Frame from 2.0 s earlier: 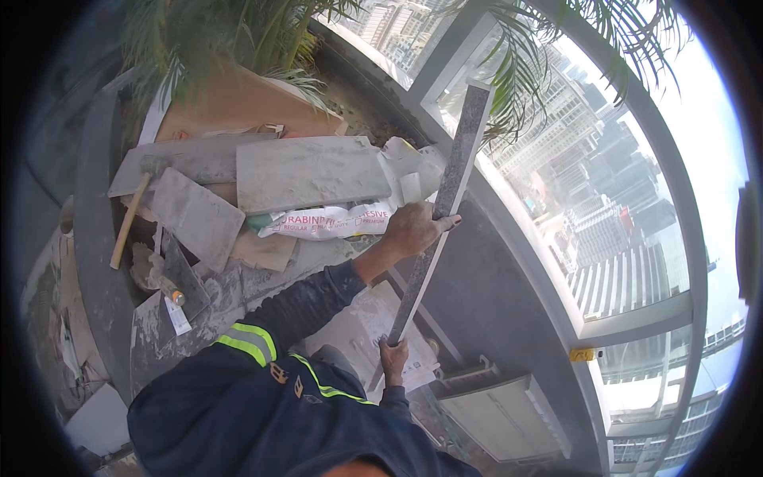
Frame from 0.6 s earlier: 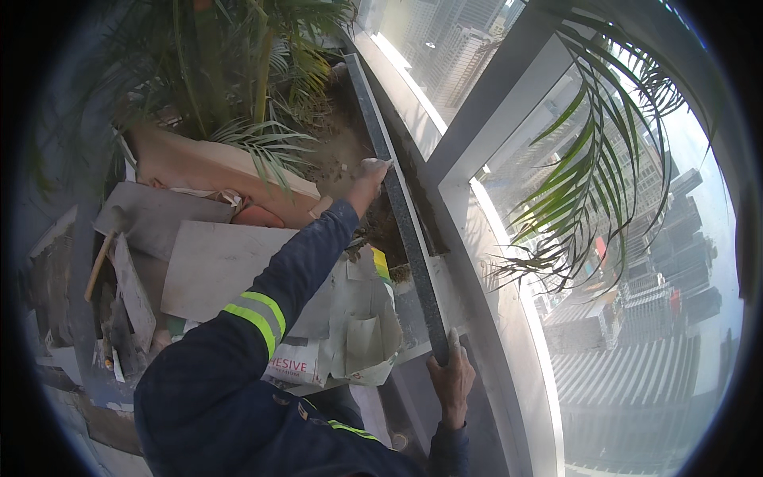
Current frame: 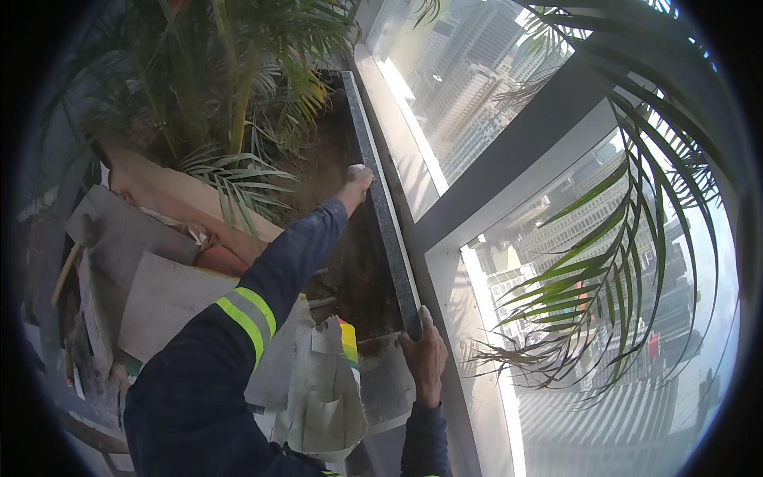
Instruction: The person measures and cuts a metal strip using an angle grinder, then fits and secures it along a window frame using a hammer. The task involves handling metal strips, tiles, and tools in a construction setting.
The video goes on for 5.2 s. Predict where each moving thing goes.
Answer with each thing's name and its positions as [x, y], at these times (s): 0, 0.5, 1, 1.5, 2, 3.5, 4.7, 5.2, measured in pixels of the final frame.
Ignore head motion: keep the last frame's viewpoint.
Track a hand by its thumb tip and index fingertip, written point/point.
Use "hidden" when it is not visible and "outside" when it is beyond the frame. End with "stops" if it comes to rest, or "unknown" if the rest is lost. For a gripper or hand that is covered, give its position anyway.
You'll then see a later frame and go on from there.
long dark speckled strip with white edge: [381, 197] [387, 185] [389, 176] [392, 195] [396, 222] [381, 176] [374, 157] [379, 160]
left hand: [369, 175]/[368, 177] [374, 164]/[375, 167] [382, 165]/[376, 161] [397, 183]/[381, 180] [393, 201]/[386, 204] [406, 216]/[396, 190] [393, 214]/[390, 209] [396, 216]/[397, 199]
right hand: [402, 332]/[426, 307] [403, 302]/[429, 280] [411, 299]/[435, 276] [403, 299]/[427, 279] [415, 320]/[426, 309] [403, 307]/[417, 290] [374, 164]/[380, 161] [381, 177]/[386, 171]

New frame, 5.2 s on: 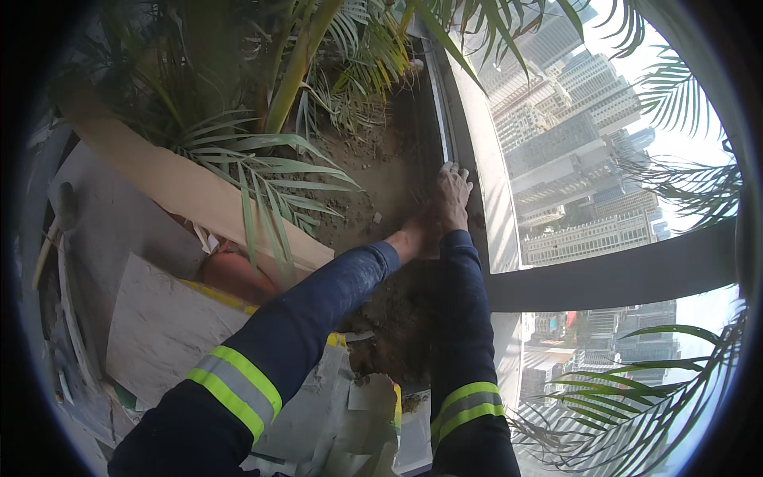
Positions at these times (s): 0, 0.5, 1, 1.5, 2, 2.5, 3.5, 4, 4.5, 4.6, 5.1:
long dark speckled strip with white edge: [451, 161] [460, 202] [457, 225] [457, 225] [457, 225] [457, 225] [457, 225] [457, 225] [449, 219] [451, 219] [461, 240]
left hand: [457, 239]/[461, 215] [375, 325]/[396, 292] [250, 353]/[267, 311] [247, 408]/[249, 380] [346, 445]/[354, 440] outside [216, 438]/[227, 440] [433, 164]/[410, 146] [444, 167]/[427, 145] [445, 166]/[426, 144] [465, 275]/[453, 265]
right hand: [443, 176]/[449, 169] [445, 295]/[462, 280] [451, 427]/[460, 418] [415, 425]/[432, 418] [418, 427]/[434, 419] [419, 421]/[432, 411] [409, 429]/[427, 420] [406, 436]/[420, 423] [402, 438]/[420, 425] [401, 440]/[419, 426] [428, 425]/[444, 411]

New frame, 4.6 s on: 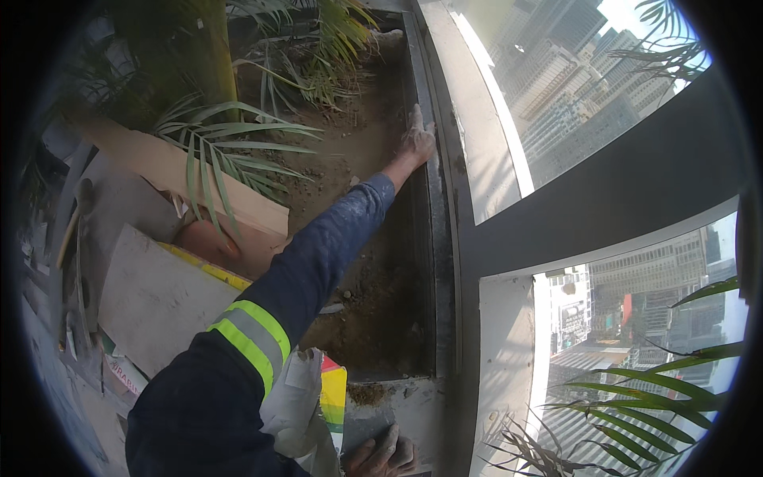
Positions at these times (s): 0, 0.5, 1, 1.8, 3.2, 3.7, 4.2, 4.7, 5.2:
long dark speckled strip with white edge: [434, 173] [433, 187] [422, 169] [438, 185] [444, 245] [435, 209] [431, 171] [436, 181] [428, 191]
left hand: [431, 123]/[410, 106] [457, 237]/[446, 229] [469, 278]/[455, 266] [454, 292]/[453, 278] [447, 271]/[431, 270] [429, 295]/[425, 297] [441, 310]/[431, 312] [452, 318]/[443, 326] [422, 300]/[423, 312]
right hand: [373, 440]/[396, 426] [407, 427]/[426, 411] [451, 360]/[467, 352] [459, 373]/[466, 354] [431, 388]/[447, 360] [433, 384]/[447, 369] [437, 383]/[435, 361] [441, 404]/[450, 365] [464, 380]/[446, 359]

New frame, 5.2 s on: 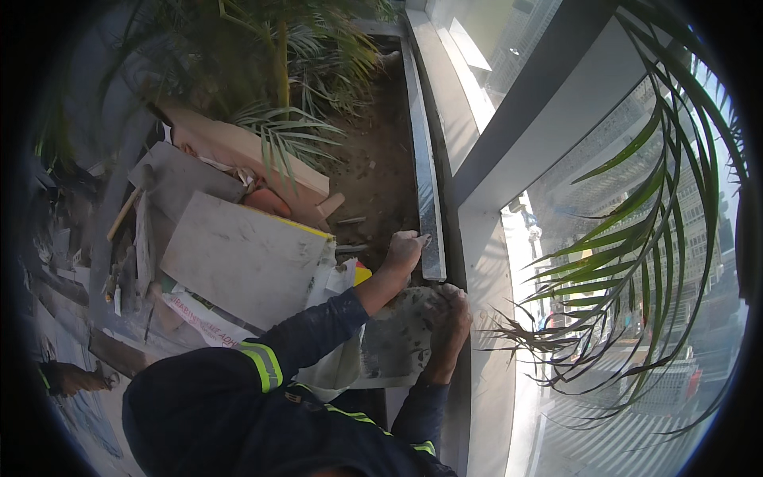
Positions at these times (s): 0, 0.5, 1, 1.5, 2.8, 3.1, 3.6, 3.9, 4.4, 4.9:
long dark speckled strip with white edge: [424, 161] [380, 152] [378, 169] [392, 198] [357, 360] [391, 369] [364, 383] [308, 433] [292, 451] outside
left hand: [426, 236]/[427, 246] [357, 197]/[365, 210] [342, 145]/[351, 162] [395, 129]/[399, 143] [323, 400]/[335, 417] [324, 425]/[334, 435] [325, 434]/[333, 446] [302, 426]/[307, 448] [292, 450]/[299, 459] outside
right hand: [460, 292]/[447, 283] [407, 159]/[382, 156] [378, 167]/[376, 166] [375, 252]/[373, 250] [292, 455]/[303, 458] [292, 454]/[304, 457] [300, 458]/[307, 459] [283, 452]/[304, 464] [219, 469]/outside [213, 472]/outside

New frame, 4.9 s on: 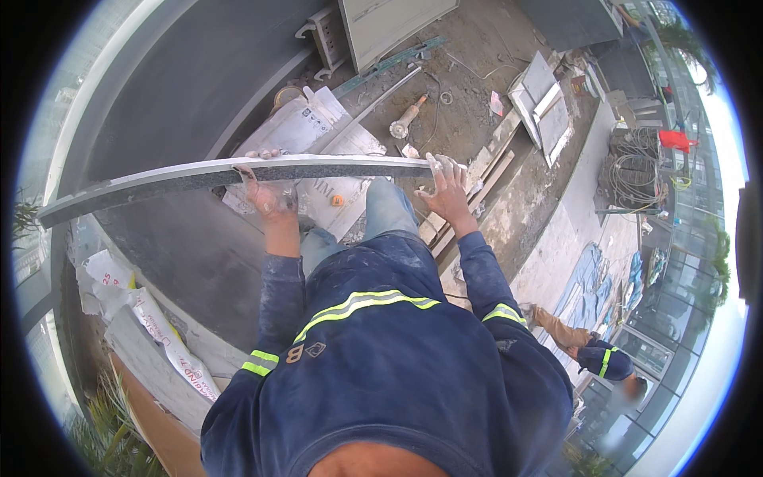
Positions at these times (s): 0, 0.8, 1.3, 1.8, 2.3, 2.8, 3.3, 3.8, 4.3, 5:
long dark speckled strip with white edge: [238, 171] [419, 180] [433, 185] [381, 315] [379, 279] [434, 203] [421, 136] [422, 118] [406, 126] [379, 127]
left hand: [239, 170]/[256, 158] [418, 173]/[424, 169] [463, 168]/[466, 161] [429, 257]/[416, 244] [447, 211]/[427, 211] [479, 150]/[464, 147] [501, 176]/[498, 181] [512, 168]/[509, 179] [529, 152]/[525, 155] [538, 165]/[538, 170]
right hand: [422, 194]/[433, 156] [518, 165]/[514, 151] [517, 116]/[515, 107] [416, 125]/[401, 109] [448, 133]/[431, 122] [494, 138]/[486, 124] [494, 111]/[496, 103] [485, 94]/[491, 90] [460, 95]/[463, 90] [427, 92]/[427, 81]

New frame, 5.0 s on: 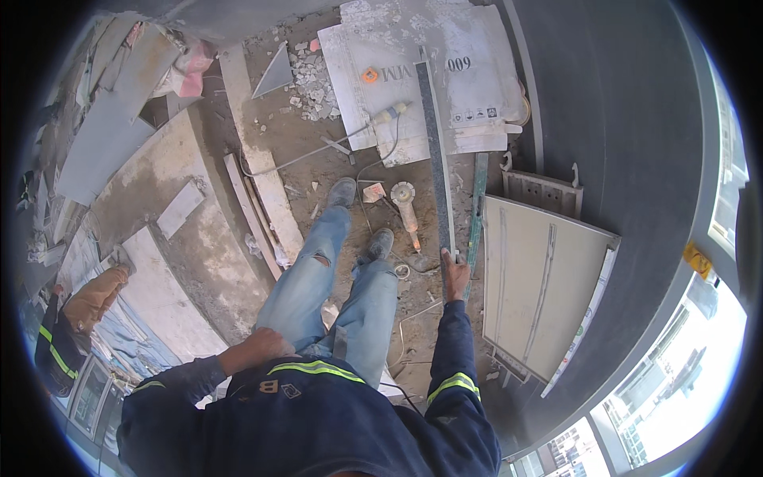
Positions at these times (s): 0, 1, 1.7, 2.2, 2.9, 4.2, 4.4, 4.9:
long dark speckled strip with white edge: [438, 167] [422, 121] [409, 119] [416, 149] stops
pale yellow corded electric drill: [389, 114] [383, 113] [324, 119] [324, 119] [324, 119] hidden hidden hidden
orange angle grinder: [407, 210] [407, 210] [407, 210] [407, 210] [404, 201] [383, 41] [384, 34] [385, 34]
left hand: [295, 359]/[286, 355] [357, 128]/[352, 122] [303, 141]/[291, 141] [351, 124]/[338, 124] [365, 176]/[360, 171] [388, 34]/[390, 36] [389, 28]/[390, 29] [391, 34]/[391, 25]
right hand: [444, 251]/[453, 258] [428, 156]/[429, 161] [415, 148]/[422, 149] [413, 227]/[423, 218] [406, 233]/[416, 230] [379, 75]/[395, 69] [380, 67]/[393, 62] [381, 63]/[393, 57]

